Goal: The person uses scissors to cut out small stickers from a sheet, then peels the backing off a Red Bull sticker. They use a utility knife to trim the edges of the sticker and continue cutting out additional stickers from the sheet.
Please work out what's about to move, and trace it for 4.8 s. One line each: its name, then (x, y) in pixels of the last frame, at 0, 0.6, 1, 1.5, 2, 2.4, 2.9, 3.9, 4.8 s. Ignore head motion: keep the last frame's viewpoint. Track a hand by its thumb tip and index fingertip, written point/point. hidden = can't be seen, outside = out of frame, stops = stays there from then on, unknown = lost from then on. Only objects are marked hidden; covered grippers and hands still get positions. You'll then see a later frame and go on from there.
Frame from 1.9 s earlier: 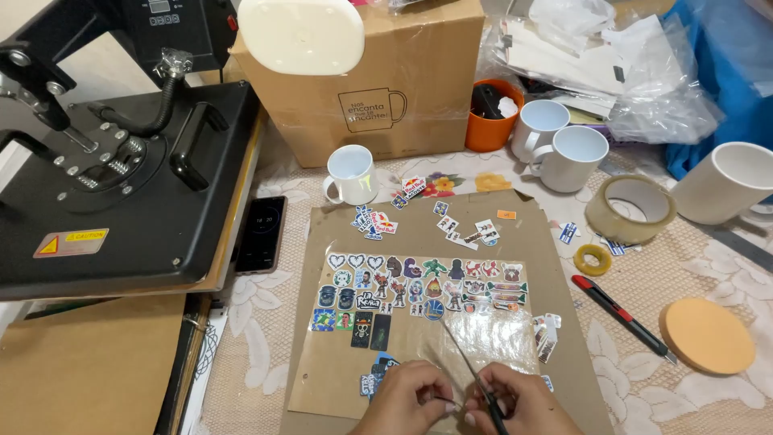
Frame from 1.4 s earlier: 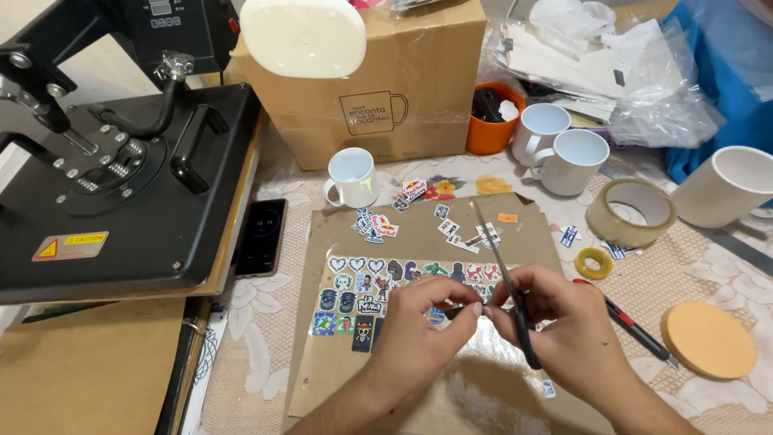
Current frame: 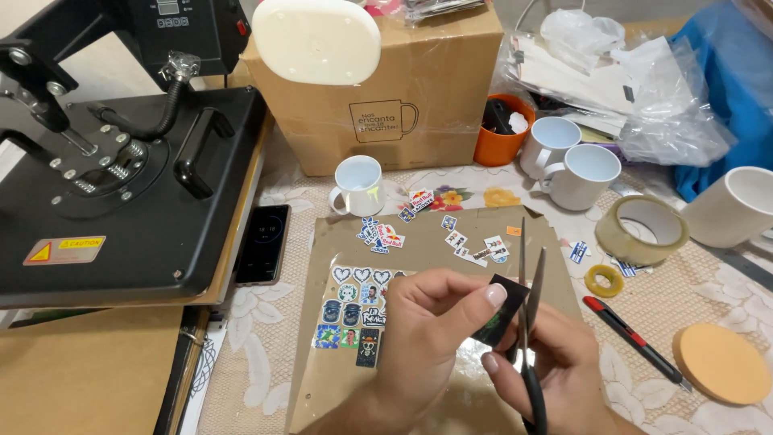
black sticker with green design: (500, 311) (513, 312) (514, 313) (515, 314) (510, 309) (499, 292) (473, 288) (496, 293) (487, 286)
left hand: (497, 290)/(504, 298) (511, 294)/(518, 299) (511, 295)/(518, 299) (512, 297)/(520, 301) (508, 293)/(512, 297) (499, 286)/(503, 286) (493, 280)/(499, 274) (509, 294)/(518, 289) (498, 285)/(511, 280)
right hand: (485, 354)/(509, 357) (497, 338)/(499, 324) (500, 334)/(500, 322) (504, 338)/(510, 334) (498, 330)/(513, 337) (489, 343)/(509, 348) (483, 348)/(501, 352) (489, 349)/(496, 296) (493, 336)/(509, 330)

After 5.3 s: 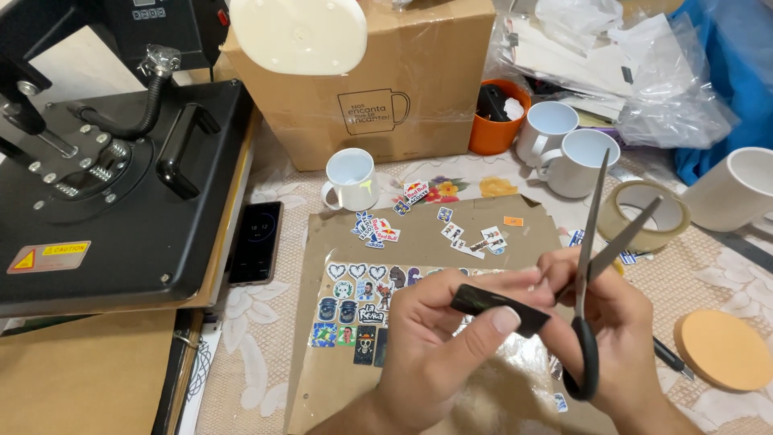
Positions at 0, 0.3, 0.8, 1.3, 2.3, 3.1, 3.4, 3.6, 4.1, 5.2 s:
black-handled scissors: (581, 296) (540, 335) (529, 342) (528, 337) (530, 337) (510, 344) (510, 345) (511, 341) (577, 313) (661, 369)
black sticker with green design: (500, 309) (484, 284) (493, 292) (495, 293) (493, 289) (476, 268) (478, 268) (477, 267) (499, 282) (407, 401)
left hand: (510, 314)/(525, 301) (498, 284)/(515, 280) (507, 294)/(515, 291) (508, 294)/(513, 299) (509, 292)/(513, 290) (490, 276)/(495, 277) (490, 275)/(495, 270) (489, 277)/(497, 268) (509, 289)/(509, 293) (429, 416)/(411, 389)
right hand: (538, 313)/(550, 294) (501, 352)/(512, 346) (492, 344)/(504, 339) (492, 338)/(508, 338) (496, 335)/(510, 339) (482, 353)/(501, 359) (482, 354)/(501, 360) (481, 352)/(500, 357) (512, 335)/(541, 332) (670, 415)/(673, 379)

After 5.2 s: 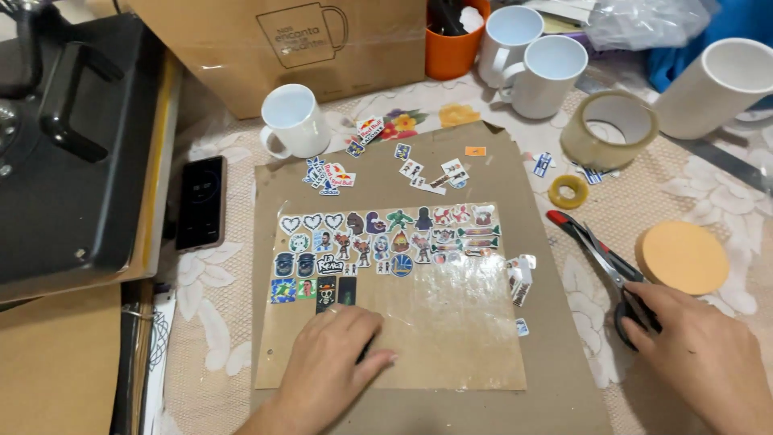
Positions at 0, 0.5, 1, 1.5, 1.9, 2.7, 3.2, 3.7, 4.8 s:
black sticker with green design: (365, 348) (333, 353) stops
dark blue-green rectangular sticker: hidden (501, 323) (495, 297) (494, 286) (462, 293) (375, 331) hidden hidden (367, 341)
large white Red Bull sticker: hidden hidden hidden (498, 295) (498, 295) (498, 295) (496, 298) hidden (398, 330)
glossy brown sheet with rows of stickers: (389, 296) (363, 298) (341, 296) (363, 297) stops
left hand: (395, 356)/(377, 334) (429, 397)/(434, 342) (401, 392)/(402, 365) (435, 404)/(432, 359) (468, 302)/(472, 295) (373, 334)/(354, 303) (484, 292)/(492, 273) (490, 281)/(498, 286) (308, 379)/(304, 359)
right hand: (627, 326)/(632, 292) (511, 383)/(512, 310) (496, 359)/(499, 310) (495, 284)/(499, 279) (488, 275)/(467, 276) (512, 306)/(507, 278) (516, 330)/(503, 286) (554, 294)/(547, 271) (484, 389)/(456, 316)

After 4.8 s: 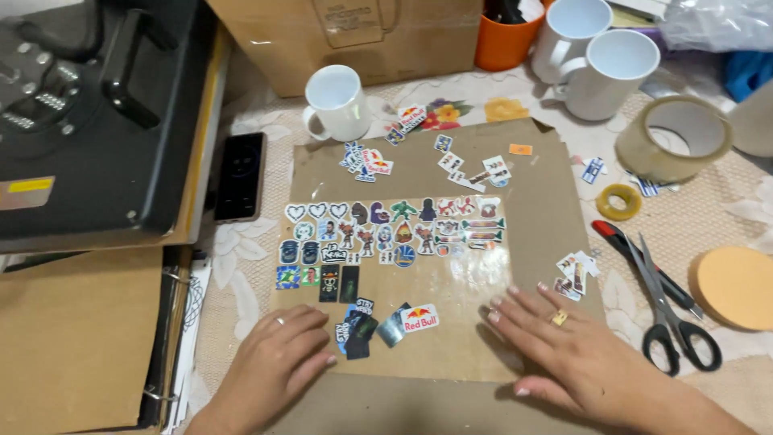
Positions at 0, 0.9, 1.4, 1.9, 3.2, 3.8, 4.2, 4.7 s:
glossy brown sheet with rows of stickers: (391, 288) (420, 288) stops
strip of clear tape: hidden hidden (351, 108) (349, 110) (432, 189) (442, 315) (458, 320) (429, 307)
left hand: (334, 359)/(331, 338) (308, 146)/(292, 125) (314, 148)/(304, 120) (320, 146)/(305, 116) (304, 126)/(308, 118) (381, 353)/(382, 391) (424, 336)/(406, 365) (404, 312)/(409, 333)
right hand: (512, 392)/(490, 315) (383, 120)/(381, 114) (351, 91)/(357, 108) (357, 99)/(359, 105) (445, 187)/(443, 194) (459, 301)/(456, 309) (498, 295)/(482, 301) (521, 212)/(500, 174)

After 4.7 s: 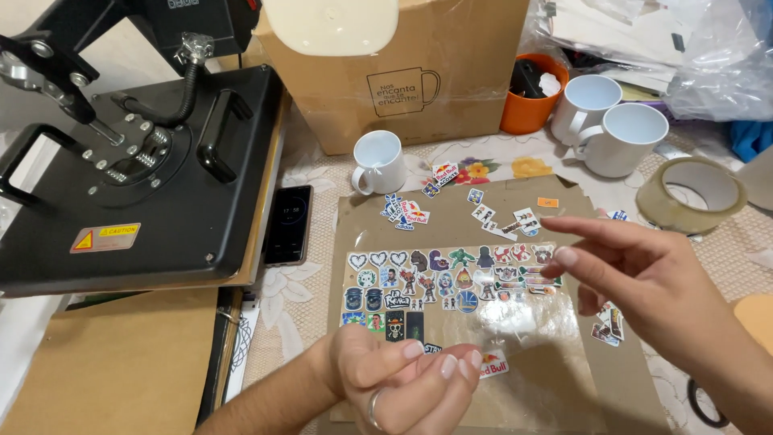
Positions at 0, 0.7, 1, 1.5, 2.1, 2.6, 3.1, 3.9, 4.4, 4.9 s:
black-handled scissors: (703, 393) (703, 393) (703, 393) (703, 393) (703, 393) (703, 393) (703, 393) (713, 365) (715, 357) (762, 377)
strip of clear tape: (493, 342) (488, 338) (490, 329) (503, 333) (511, 332) (517, 338) (503, 344) (480, 322) (414, 315) (424, 315)
left hand: (470, 347)/(475, 366) (457, 346)/(468, 365) (449, 346)/(459, 340) (474, 337)/(463, 275) (490, 334)/(495, 322) (488, 345)/(499, 331) (492, 363)/(488, 335) (458, 328)/(463, 321) (386, 317)/(397, 312) (406, 322)/(411, 314)
right hand: (563, 258)/(539, 225) (508, 330)/(503, 340) (522, 337)/(515, 329) (522, 360)/(523, 336) (539, 347)/(530, 335) (567, 355)/(538, 343) (534, 362)/(536, 344) (627, 341)/(648, 283) (726, 394)/(727, 345) (732, 428)/(744, 372)

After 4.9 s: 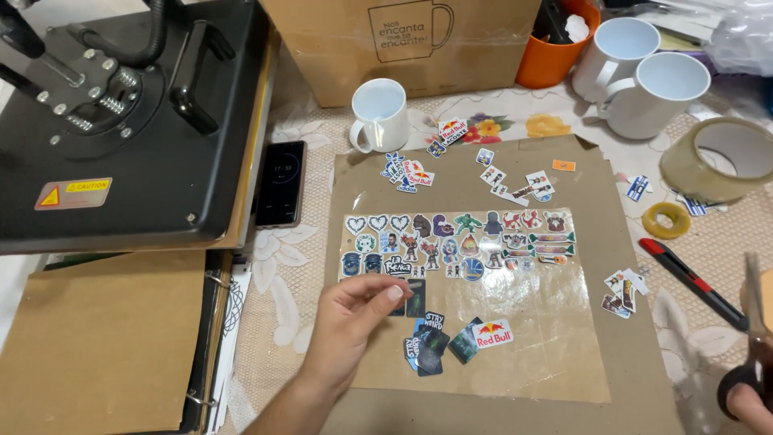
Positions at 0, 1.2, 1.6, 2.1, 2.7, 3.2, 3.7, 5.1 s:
black-handled scissors: (758, 344) (534, 349) (523, 336) (575, 335) (732, 357) stops
strip of clear tape: (420, 284) (502, 318) (488, 290) (485, 286) (494, 284) (509, 315) (511, 314) (496, 331)
left hand: (402, 291)/(407, 282) (468, 328)/(473, 310) (484, 306)/(482, 289) (458, 294)/(445, 249) (475, 322)/(483, 310) (474, 338)/(488, 322) (484, 359)/(484, 324) (452, 379)/(442, 370)
right hand: (719, 391)/(738, 338) (497, 362)/(507, 349) (540, 324)/(533, 310) (572, 353)/(578, 309) (614, 344)/(608, 316) (516, 325)/(508, 305) (514, 325)/(519, 325) (518, 338)/(529, 351)

